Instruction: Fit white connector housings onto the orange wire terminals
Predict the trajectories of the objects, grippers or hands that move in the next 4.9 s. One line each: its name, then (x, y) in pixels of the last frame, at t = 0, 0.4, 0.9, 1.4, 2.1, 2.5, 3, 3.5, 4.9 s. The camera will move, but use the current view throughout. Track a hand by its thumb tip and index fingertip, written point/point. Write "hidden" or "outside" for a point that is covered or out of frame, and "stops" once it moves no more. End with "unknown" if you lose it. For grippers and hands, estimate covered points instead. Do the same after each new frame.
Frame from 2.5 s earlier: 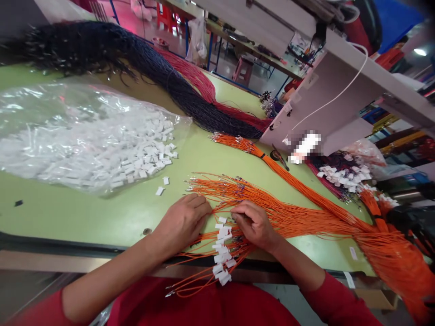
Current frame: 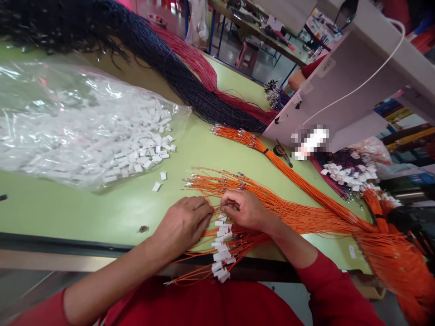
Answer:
white connector housing: (156, 187) (156, 187) (156, 187) (156, 187) (156, 187) (156, 187) (156, 187) hidden (224, 201)
left hand: (209, 212)/(212, 215) (209, 212)/(212, 216) (213, 207)/(213, 212) (213, 193)/(216, 196) (213, 192)/(214, 197) (212, 204)/(212, 207) (222, 206)/(221, 212) (169, 193)/(168, 187) (223, 201)/(224, 202)
right hand: (224, 208)/(224, 210) (220, 208)/(222, 213) (238, 209)/(234, 206) (228, 199)/(229, 202) (229, 200)/(233, 201) (227, 201)/(231, 204) (226, 207)/(230, 209) (229, 198)/(234, 200) (233, 204)/(231, 206)

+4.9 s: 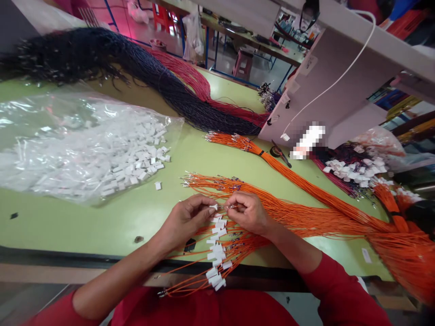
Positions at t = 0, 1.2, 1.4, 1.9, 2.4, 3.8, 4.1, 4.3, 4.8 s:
white connector housing: (158, 186) (158, 186) (158, 186) (158, 186) (158, 186) hidden (210, 201) (213, 205) (215, 207)
left hand: (215, 207)/(218, 207) (217, 207)/(221, 208) (216, 217)/(220, 221) (217, 207)/(218, 216) (163, 187)/(158, 188) (171, 181)/(174, 182) (206, 202)/(208, 202) (215, 206)/(216, 206) (216, 208)/(217, 210)

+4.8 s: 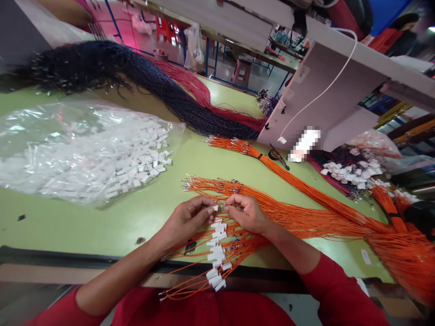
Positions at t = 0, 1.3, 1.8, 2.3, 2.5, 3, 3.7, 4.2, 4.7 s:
handful of white connector housings: hidden hidden hidden hidden (144, 159) (148, 168) (138, 180) stops
left hand: (216, 209)/(217, 211) (199, 239)/(208, 225) unknown
right hand: (223, 209)/(227, 212) (225, 201)/(225, 204) (225, 201)/(222, 203) (226, 202)/(226, 205) (224, 204)/(227, 207) stops

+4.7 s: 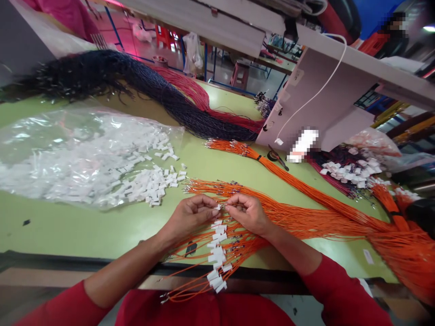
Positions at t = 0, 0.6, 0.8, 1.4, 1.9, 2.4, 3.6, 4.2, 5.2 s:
white connector housing: (218, 207) (219, 208) (220, 211) (214, 215) (214, 215) (214, 215) (214, 215) (214, 215) hidden
white connector housing: hidden hidden hidden hidden hidden hidden hidden (197, 183) (218, 206)
left hand: (220, 212)/(216, 208) (221, 212)/(220, 211) (221, 213)/(221, 215) (181, 173)/(183, 177) (216, 206)/(216, 206) (217, 209)/(219, 209) (181, 170)/(184, 172) (197, 180)/(198, 182) (219, 203)/(220, 205)
right hand: (226, 208)/(228, 210) (225, 211)/(227, 214) (223, 210)/(225, 213) (226, 201)/(223, 201) (224, 205)/(225, 207) (225, 208)/(226, 210) stops

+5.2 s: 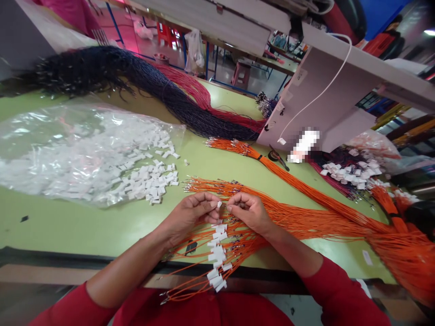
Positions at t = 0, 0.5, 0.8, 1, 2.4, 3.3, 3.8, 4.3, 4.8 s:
left hand: (220, 202)/(220, 203) (224, 205)/(221, 207) (224, 207)/(222, 208) (226, 208)/(223, 211) (207, 223)/(212, 228) (212, 221)/(209, 205) (214, 222)/(211, 199) (214, 222)/(213, 205) (215, 224)/(214, 207)
right hand: (225, 208)/(229, 209) (226, 210)/(226, 211) (226, 210)/(226, 212) (226, 212)/(228, 217) (229, 203)/(229, 205) (223, 212)/(223, 216) (226, 203)/(226, 203) (231, 198)/(230, 202) (230, 203)/(229, 207)

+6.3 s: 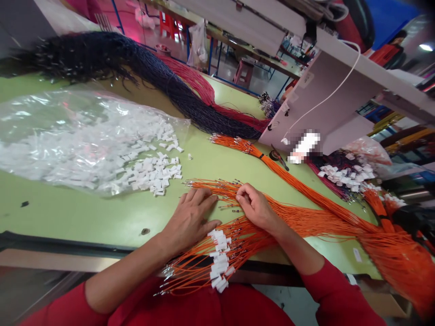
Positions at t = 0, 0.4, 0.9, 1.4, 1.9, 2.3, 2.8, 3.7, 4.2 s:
left hand: (217, 219)/(219, 199) (218, 218)/(219, 202) (218, 218)/(218, 203) (218, 218)/(218, 202) (218, 219)/(217, 207) (219, 218)/(219, 203) (218, 219)/(218, 204) (219, 219)/(218, 206) (219, 219)/(219, 200)

